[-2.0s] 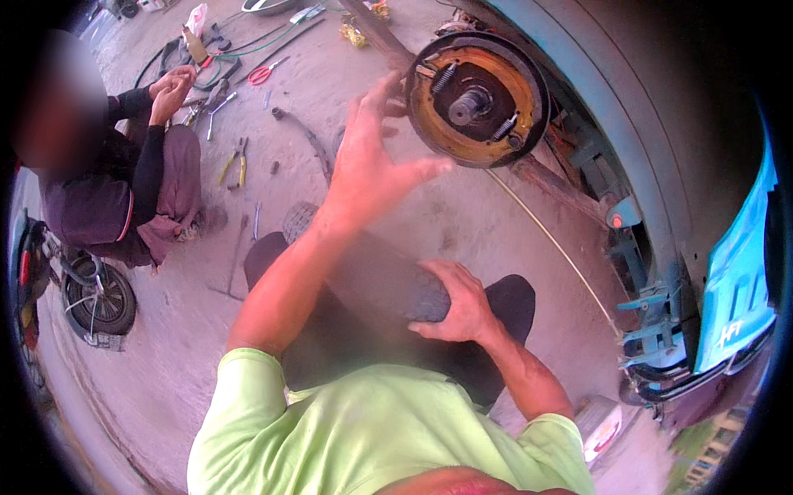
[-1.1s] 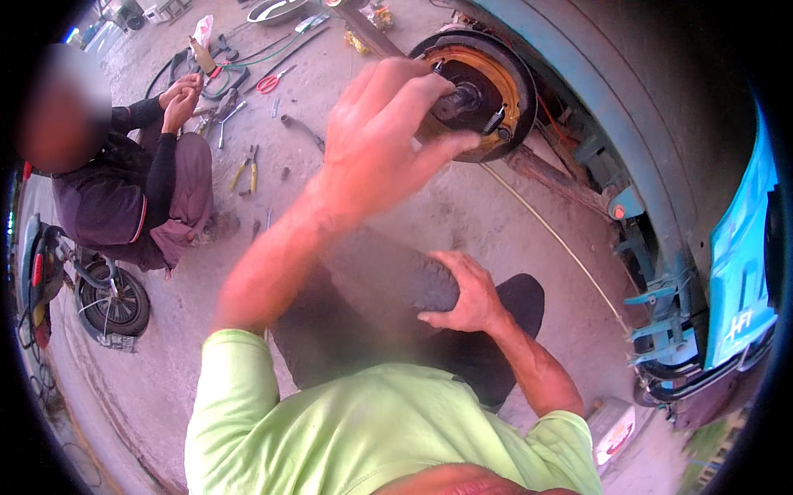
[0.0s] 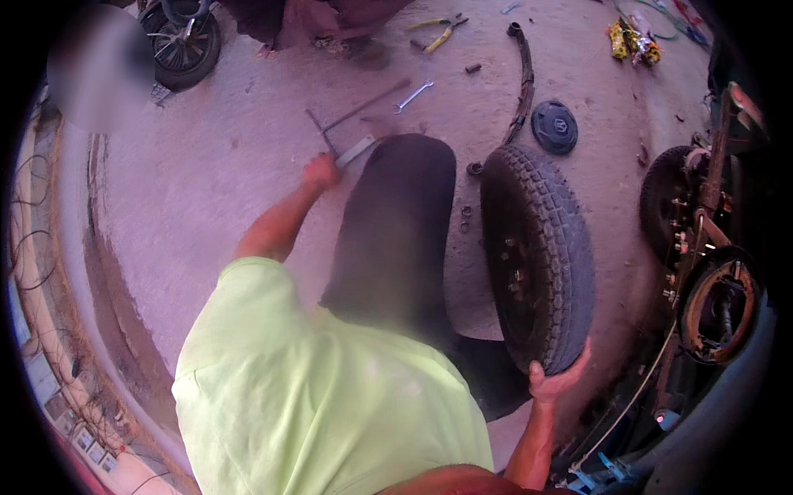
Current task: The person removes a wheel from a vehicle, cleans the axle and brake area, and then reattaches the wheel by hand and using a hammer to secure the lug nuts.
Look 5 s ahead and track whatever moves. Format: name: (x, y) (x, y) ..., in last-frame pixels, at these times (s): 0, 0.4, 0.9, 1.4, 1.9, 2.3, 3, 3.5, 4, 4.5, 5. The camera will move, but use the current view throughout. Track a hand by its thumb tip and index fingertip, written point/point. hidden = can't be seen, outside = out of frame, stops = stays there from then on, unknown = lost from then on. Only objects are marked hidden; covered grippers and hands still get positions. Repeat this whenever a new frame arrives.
black wheel with tire: (537, 260) (534, 264) (523, 267) (526, 267) (533, 266) (544, 272) (539, 295) (543, 302) (539, 319) (543, 327) (532, 337)
yellow-handled pliers: (440, 31) (440, 31) (439, 35) (457, 52) (573, 122) (680, 228) (756, 205) (707, 225) (661, 299) (657, 307) (672, 319)
left hand: (342, 169)/(334, 161) (421, 82)/(418, 74) (441, 46)/(437, 46) (454, 54)/(443, 52) (546, 134)/(535, 143) (607, 275)/(638, 225) unknown
right hand: (530, 364)/(587, 337) (522, 378)/(580, 350) (507, 372)/(564, 340) (502, 355)/(558, 331) (524, 346)/(579, 317) (537, 328)/(589, 298) (530, 329)/(583, 295) (537, 332)/(587, 299) (530, 332)/(584, 298) (530, 339)/(581, 305) (520, 342)/(572, 306)

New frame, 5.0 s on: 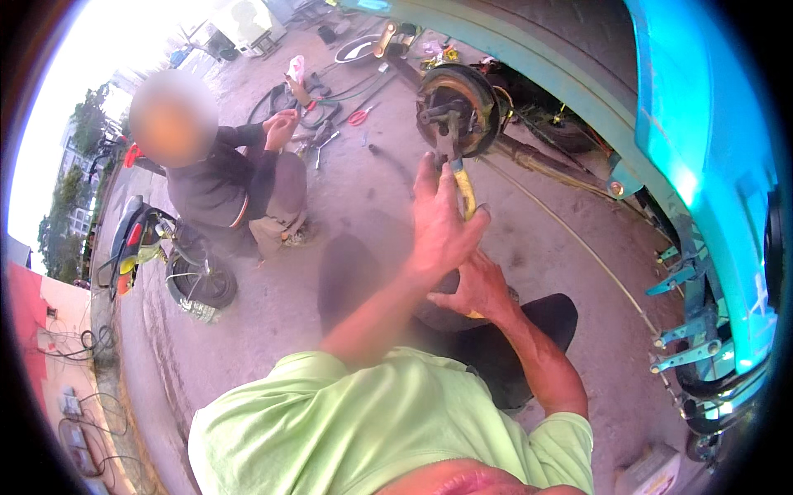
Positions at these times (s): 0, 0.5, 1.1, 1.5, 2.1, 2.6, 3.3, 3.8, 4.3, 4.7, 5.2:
black wheel with tire: (444, 287) (441, 284) (433, 286) (429, 287) (425, 284) (424, 276) (420, 275) (419, 273) (419, 275) (418, 273) (433, 240)
yellow-handled pliers: (456, 167) (469, 165) (372, 129) (388, 69) (400, 77) (403, 91) (397, 98) (396, 96) (378, 81) (366, 191) (393, 252)
left hand: (481, 211)/(445, 163) (495, 189)/(475, 175) (351, 155)/(369, 135) (356, 58)/(387, 52) (418, 57)/(438, 59) (402, 77)/(421, 76) (402, 81)/(419, 77) (404, 80)/(423, 76) (377, 67)/(391, 63) (361, 191)/(365, 186) (401, 238)/(400, 239)
right hand: (436, 296)/(450, 246) (430, 329)/(440, 280) (433, 331)/(439, 282) (427, 332)/(432, 282) (423, 333)/(429, 284) (423, 320)/(430, 271) (425, 324)/(430, 275) (426, 323)/(432, 275) (428, 325)/(435, 276) (431, 318)/(436, 268) (471, 271)/(486, 223)

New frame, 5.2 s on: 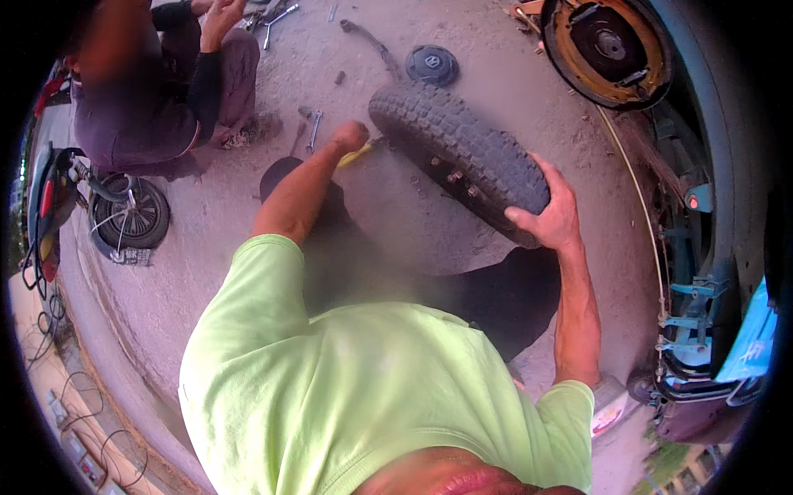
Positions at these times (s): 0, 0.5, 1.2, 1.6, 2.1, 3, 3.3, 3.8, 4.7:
black wheel with tire: (458, 161) (467, 151) (471, 156) (473, 159) (552, 105) (588, 64) (601, 72) (600, 59) (603, 54)
left hand: (366, 134)/(363, 135) (378, 106)/(396, 116) (391, 94)/(411, 98) (393, 101)/(421, 100) (360, 71)/(405, 66) (345, 8)/outside (357, 9)/outside (354, 3)/outside outside
right hand: (512, 211)/(532, 154) (510, 191)/(543, 148) (487, 218)/(534, 176) (506, 245)/(573, 151) unknown

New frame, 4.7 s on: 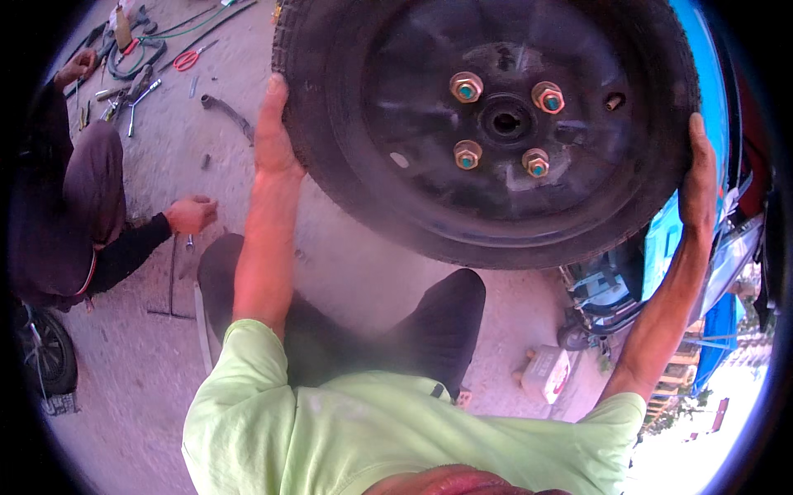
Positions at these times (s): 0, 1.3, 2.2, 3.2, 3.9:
black wheel with tire: (496, 118) (490, 91) (494, 107) stops
left hand: (271, 77)/(310, 60) (273, 101)/(311, 83) (278, 94)/(312, 87) (281, 68)/(322, 60) (265, 58)/(304, 50)
right hand: (694, 112)/(672, 102) (672, 94)/(660, 94) (676, 87)/(667, 102) (666, 92)/(658, 107) (643, 107)/(659, 111)

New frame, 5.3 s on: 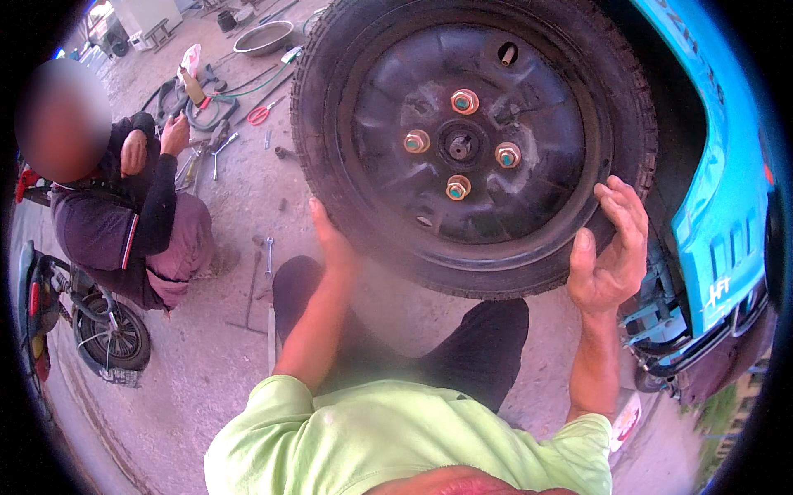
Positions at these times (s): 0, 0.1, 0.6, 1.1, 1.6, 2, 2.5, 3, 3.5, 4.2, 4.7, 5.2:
black wheel with tire: (468, 142) (467, 143) (469, 141) (467, 147) (467, 153) (494, 167) (490, 166) (472, 152) (455, 136) (505, 147) (549, 165) (556, 173)
small metal axle key: hidden hidden hidden hidden hidden hidden hidden hidden (266, 184) (457, 136) hidden hidden
left hand: (309, 202)/(339, 181) (309, 202)/(339, 182) (311, 201)/(339, 181) (313, 196)/(337, 186) (276, 218)/(279, 217) (327, 221)/(325, 219) (303, 244)/(302, 243) (309, 240)/(308, 238) (261, 194)/(260, 184) (452, 141)/(452, 122) (455, 137)/(452, 115) (458, 136)/(455, 104)
right hand: (588, 228)/(609, 198) (587, 226)/(607, 199) (583, 225)/(601, 193) (512, 157)/(505, 120) (547, 135)/(547, 114) (572, 127)/(573, 112) (567, 130)/(569, 114) (538, 137)/(536, 119) (488, 149)/(485, 135) (605, 198)/(610, 188) (601, 209)/(612, 203) (602, 215)/(611, 212)

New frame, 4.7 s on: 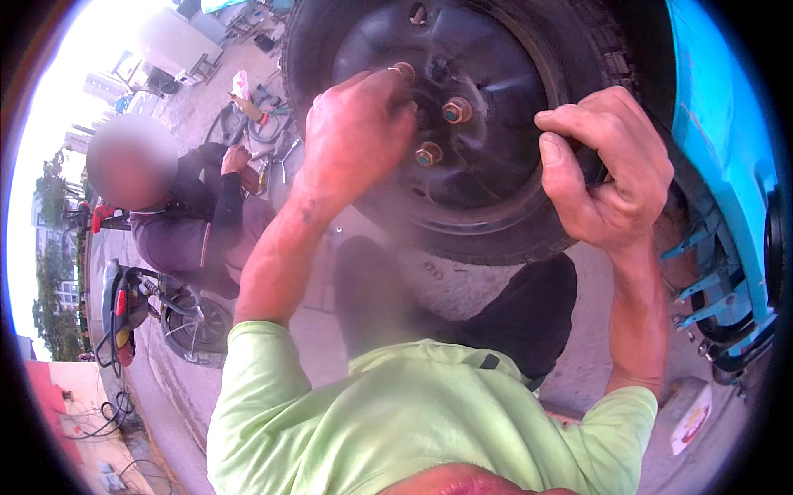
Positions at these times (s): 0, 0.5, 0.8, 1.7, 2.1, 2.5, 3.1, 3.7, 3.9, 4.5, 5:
black wheel with tire: (452, 105) (461, 111) (465, 117) (443, 107) (446, 104) (449, 111) (449, 104) (450, 102) (455, 102) stops
left hand: (408, 108)/(403, 89) (411, 106)/(405, 78) (412, 102)/(404, 81) (411, 107)/(398, 98) (408, 105)/(391, 95) (411, 104)/(396, 99) (362, 104)/(360, 98) (372, 145)/(380, 133) (376, 146)/(376, 132) (287, 134)/(289, 129) (296, 122)/(310, 112)
right hand: (557, 138)/(555, 124) (559, 144)/(561, 136) (562, 144)/(564, 135) (448, 260)/(459, 225) (463, 256)/(477, 223) (453, 259)/(470, 223) (468, 254)/(480, 223) (469, 257)/(479, 228) (468, 258)/(478, 229) (529, 241)/(551, 205) (526, 242)/(541, 213)

